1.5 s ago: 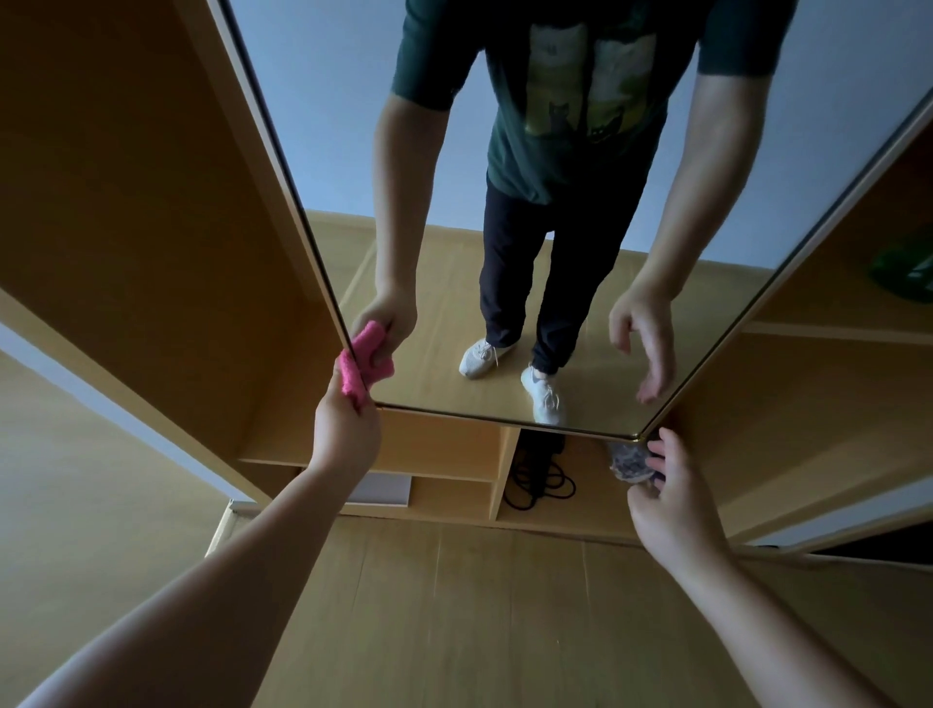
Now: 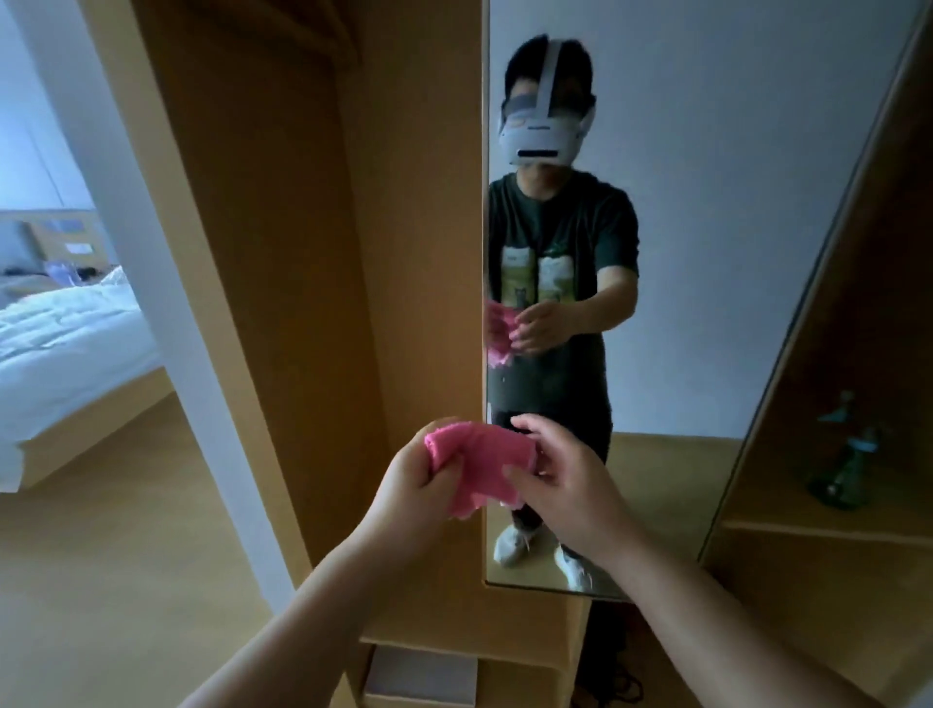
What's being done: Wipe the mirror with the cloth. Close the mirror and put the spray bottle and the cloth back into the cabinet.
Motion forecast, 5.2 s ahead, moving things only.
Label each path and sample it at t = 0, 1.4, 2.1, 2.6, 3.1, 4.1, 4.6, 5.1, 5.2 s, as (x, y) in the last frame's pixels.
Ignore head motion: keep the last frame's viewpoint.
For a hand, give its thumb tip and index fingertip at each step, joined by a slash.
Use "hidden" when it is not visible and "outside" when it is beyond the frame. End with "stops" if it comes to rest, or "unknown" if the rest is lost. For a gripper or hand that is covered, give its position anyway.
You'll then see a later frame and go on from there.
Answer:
pink cloth: (478, 461) (541, 297) (487, 271) (446, 272) (438, 274) (462, 284) (467, 288) (522, 330) (545, 349)
framed full-length mirror: (649, 277) (653, 237) (679, 235) (638, 229) (631, 226) (611, 225) (607, 225) (604, 244) (604, 244)
left hand: (454, 456)/(482, 431) (551, 320)/(565, 266) (502, 287)/(507, 244) (458, 280)/(468, 249) (452, 279)/(459, 254) (469, 298)/(474, 264) (471, 302)/(477, 274) (530, 353)/(537, 314) (553, 372)/(558, 334)
right hand: (497, 466)/(502, 429) (851, 219)/(876, 179) (804, 253)/(891, 184) (677, 256)/(732, 196) (617, 248)/(708, 164) (581, 245)/(645, 165) (578, 243)/(640, 163) (694, 301)/(711, 263) (750, 329)/(767, 295)

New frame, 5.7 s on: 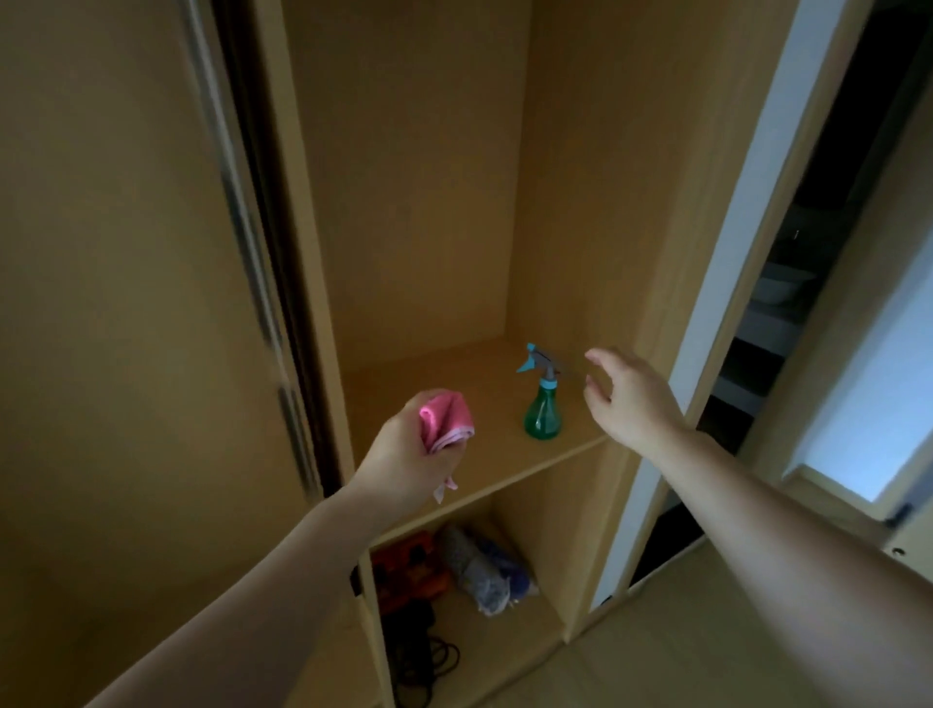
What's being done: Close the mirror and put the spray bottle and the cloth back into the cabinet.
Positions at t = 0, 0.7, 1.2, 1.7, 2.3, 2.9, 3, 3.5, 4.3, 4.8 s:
pink cloth: (446, 425) (477, 400) (492, 393) (515, 385) (367, 503) outside outside outside outside outside
green spray bottle: (544, 401) (545, 398) (547, 396) (566, 379) (485, 495) outside outside outside outside outside
left hand: (461, 442)/(452, 394) (483, 412)/(471, 384) (497, 407)/(486, 378) (523, 400)/(509, 365) (387, 528)/(373, 466) outside outside outside outside outside
right hand: (586, 374)/(587, 347) (546, 377)/(557, 358) (546, 378)/(550, 377) (566, 356)/(566, 353) (473, 464)/(476, 453) outside outside/(180, 703) outside outside outside

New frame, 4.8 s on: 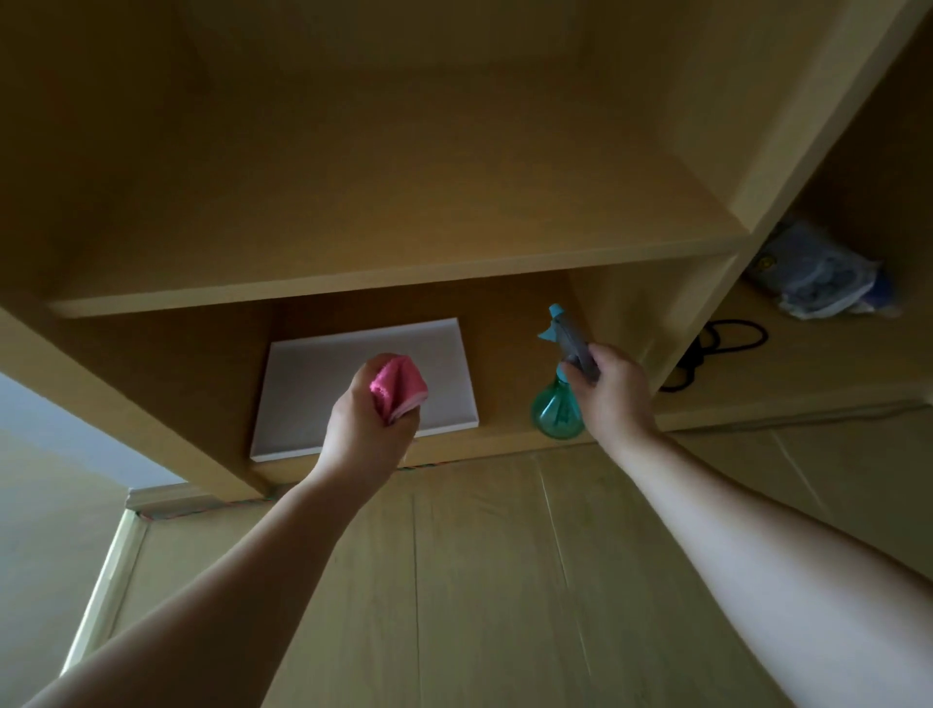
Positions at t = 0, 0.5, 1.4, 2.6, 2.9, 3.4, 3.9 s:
pink cloth: (397, 390) (388, 387) (396, 419) (362, 411) (366, 413) (358, 396) (349, 399)
green spray bottle: (561, 384) (544, 362) stops
left hand: (408, 408)/(400, 357) (401, 404)/(391, 355) (443, 468)/(413, 380) (296, 420)/(311, 385) (307, 398)/(292, 375) (313, 405)/(307, 367) (337, 440)/(318, 403)
right hand: (564, 365)/(569, 372) (545, 340)/(548, 342) (412, 401)/(401, 375) (402, 378)/(398, 410) (393, 403)/(406, 369) (385, 403)/(390, 369) (380, 439)/(398, 394)

